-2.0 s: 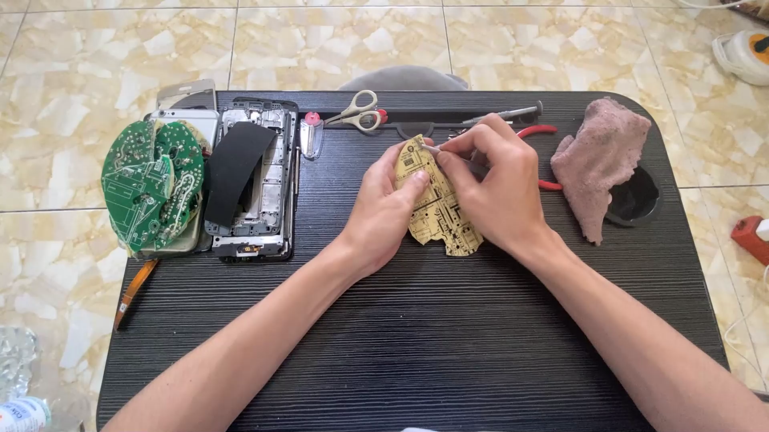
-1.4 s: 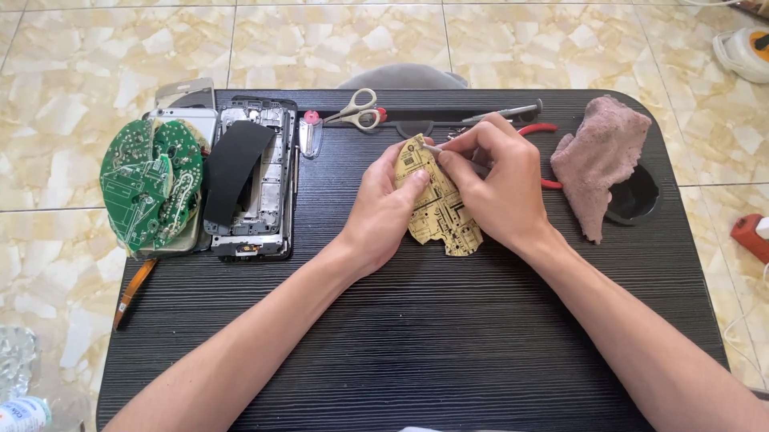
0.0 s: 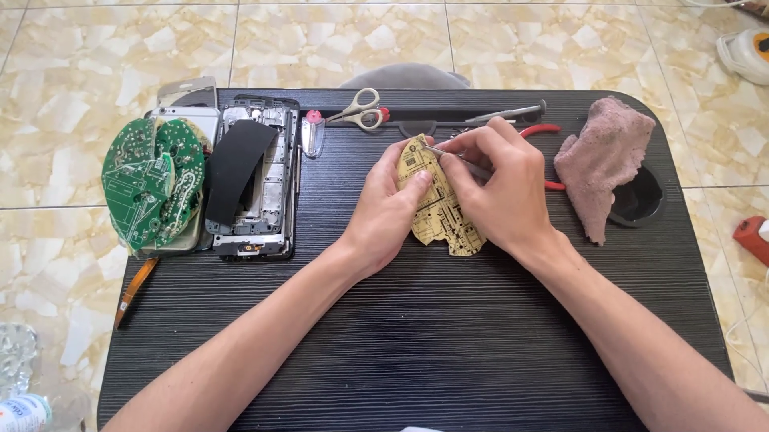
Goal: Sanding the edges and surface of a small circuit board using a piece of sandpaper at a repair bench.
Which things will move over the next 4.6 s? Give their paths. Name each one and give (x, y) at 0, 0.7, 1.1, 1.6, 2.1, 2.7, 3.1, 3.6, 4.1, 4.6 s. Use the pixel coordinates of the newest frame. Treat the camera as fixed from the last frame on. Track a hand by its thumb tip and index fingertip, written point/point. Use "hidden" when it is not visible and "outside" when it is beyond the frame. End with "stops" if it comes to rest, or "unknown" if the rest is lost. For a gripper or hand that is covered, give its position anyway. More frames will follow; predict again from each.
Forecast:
metal tweezers: (463, 163) (457, 163) (457, 157) (456, 165) (459, 162) (460, 162) (464, 160) (476, 146) (492, 146) (474, 154)
right hand: (445, 156)/(444, 150) (443, 158)/(443, 159) (453, 151)/(452, 151) (444, 160)/(445, 160) (442, 157)/(447, 156) (442, 159)/(447, 159) (450, 154)/(456, 152) (468, 145)/(472, 142) (485, 152)/(496, 144) (463, 155)/(462, 142)

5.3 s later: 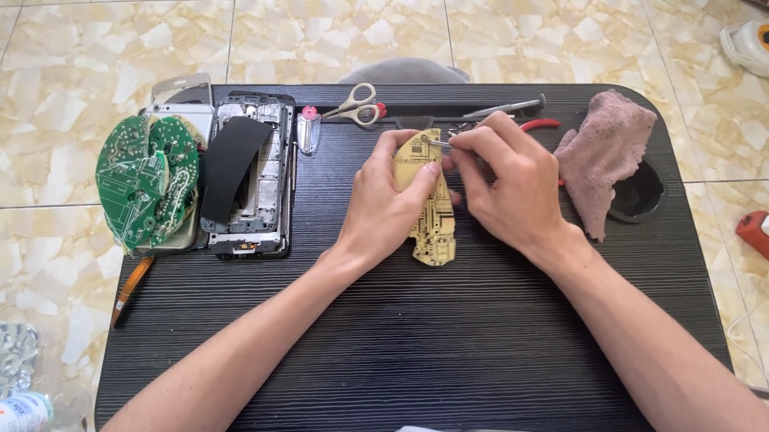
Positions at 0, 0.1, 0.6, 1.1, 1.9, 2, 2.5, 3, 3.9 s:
right hand: (458, 146)/(452, 144) (462, 141)/(455, 141) (457, 158)/(445, 159) (454, 152)/(453, 161) (453, 150)/(457, 158) (449, 148)/(456, 155) stops

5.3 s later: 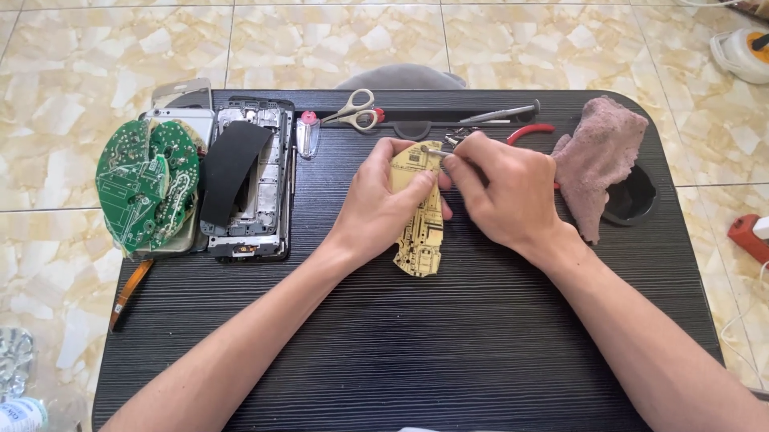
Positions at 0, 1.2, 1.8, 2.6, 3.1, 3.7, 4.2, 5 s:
yellow and green circuit board piece: (418, 206) (415, 194) (416, 195) (420, 199) (411, 185) (407, 182) (403, 171) (405, 170)
metal tweezers: (453, 158) (475, 148) (467, 152) (466, 142) (461, 151) (459, 150) (458, 155) (463, 150)
left hand: (435, 181)/(434, 154) (408, 164)/(407, 133) (419, 163)/(412, 133) (430, 174)/(426, 137) (390, 154)/(393, 128) (400, 149)/(385, 124) (372, 150)/(366, 107) (380, 150)/(370, 102)
right hand: (451, 158)/(458, 164) (466, 152)/(473, 144) (454, 150)/(457, 140) (463, 142)/(460, 141) (453, 148)/(448, 145) (453, 149)/(449, 144) (449, 152)/(445, 149) (459, 145)/(455, 145)

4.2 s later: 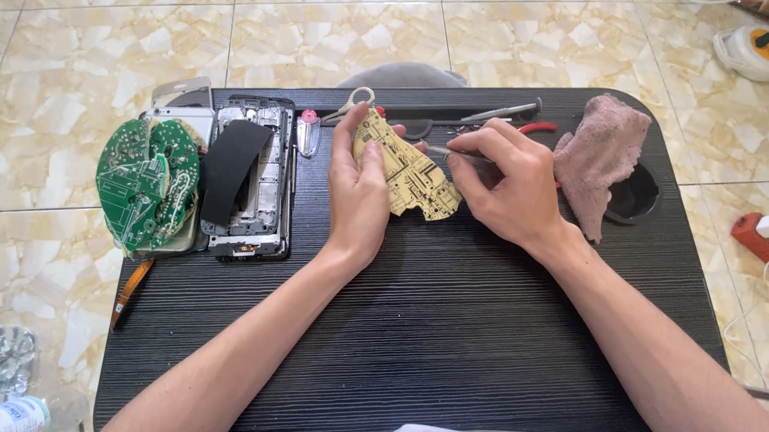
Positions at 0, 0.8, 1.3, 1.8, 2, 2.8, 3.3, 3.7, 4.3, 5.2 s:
yellow and green circuit board piece: (404, 169) (406, 169) (386, 161) (398, 148) (394, 152) (393, 138) (417, 148) (405, 161) (403, 159) (437, 176)
metal tweezers: (459, 154) (464, 148) (456, 162) (473, 147) (516, 105) (477, 126) (491, 121) (424, 229) (462, 170) (478, 160)
left hand: (372, 149)/(367, 105) (381, 149)/(371, 100) (357, 158)/(328, 112) (390, 161)/(318, 115) (389, 167)/(327, 107) (449, 159)/(368, 111) (397, 156)/(353, 110) (387, 138)/(392, 133) (389, 147)/(378, 112) (451, 173)/(426, 130)
right hand: (450, 150)/(447, 147) (460, 143)/(456, 143) (418, 198)/(433, 159) (440, 172)/(449, 132) (503, 105)/(493, 93) (490, 93)/(465, 91) (453, 147)/(459, 122) (402, 213)/(398, 196) (435, 165)/(428, 153) (455, 150)/(466, 188)

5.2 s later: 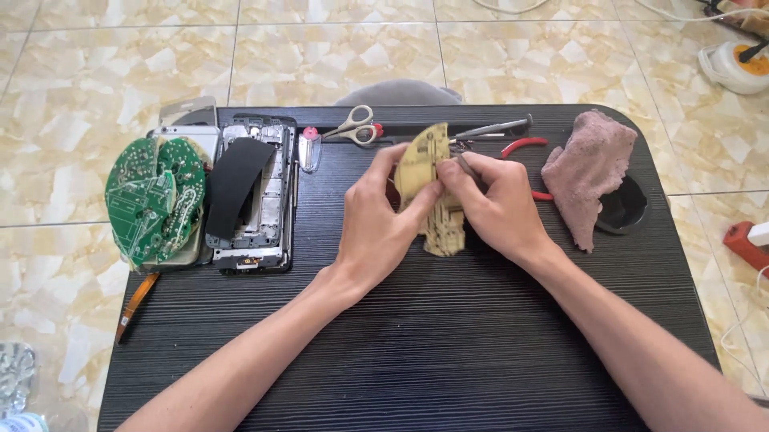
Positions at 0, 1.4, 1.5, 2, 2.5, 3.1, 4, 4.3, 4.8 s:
yellow and green circuit board piece: (430, 187) (441, 187) (443, 188) (435, 185) (431, 183) (417, 197) (413, 189) (407, 185) (394, 166)
metal tweezers: (470, 172) (476, 153) (474, 153) (469, 152) (469, 153) (467, 147) (454, 159) stops
left hand: (443, 184)/(418, 144) (436, 181)/(423, 161) (436, 184)/(424, 165) (432, 181)/(417, 157) (427, 169)/(425, 143) (427, 170)/(424, 152) (425, 170)/(413, 144) (416, 158)/(406, 142) (387, 146)/(372, 128)
right hand: (447, 163)/(459, 199) (456, 168)/(451, 179) (454, 167)/(449, 180) (450, 164)/(445, 174) (453, 161)/(448, 175) (446, 155)/(441, 159) (438, 165)/(430, 168) (438, 165)/(430, 171) (437, 166)/(432, 175)

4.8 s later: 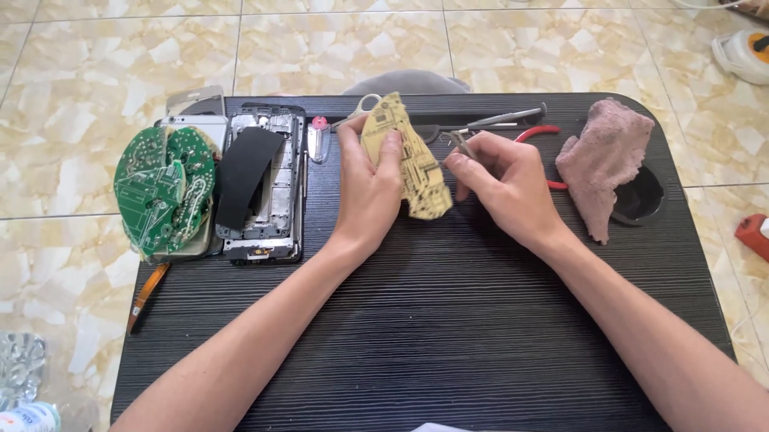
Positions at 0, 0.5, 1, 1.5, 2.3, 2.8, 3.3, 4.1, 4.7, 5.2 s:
yellow and green circuit board piece: (408, 157) (414, 143) (419, 140) (414, 147) (414, 177) (419, 182) stops
metal tweezers: (464, 148) (476, 138) (485, 130) (475, 166) (478, 146) (462, 153) stops
left hand: (402, 137)/(385, 118) (433, 152)/(367, 74) (430, 157)/(378, 83) (446, 146)/(371, 86) (407, 131)/(425, 110) (438, 161)/(430, 128) (436, 159)/(439, 124) (428, 154)/(431, 122) (424, 162)/(424, 126) (427, 154)/(431, 127)
right hand: (452, 157)/(446, 166) (462, 154)/(459, 150) (466, 141)/(465, 148) (448, 184)/(449, 143) (462, 144)/(450, 135) (457, 152)/(449, 141) (454, 151)/(448, 135) (447, 156)/(445, 153) (447, 161)/(446, 152) (447, 164)/(446, 155)

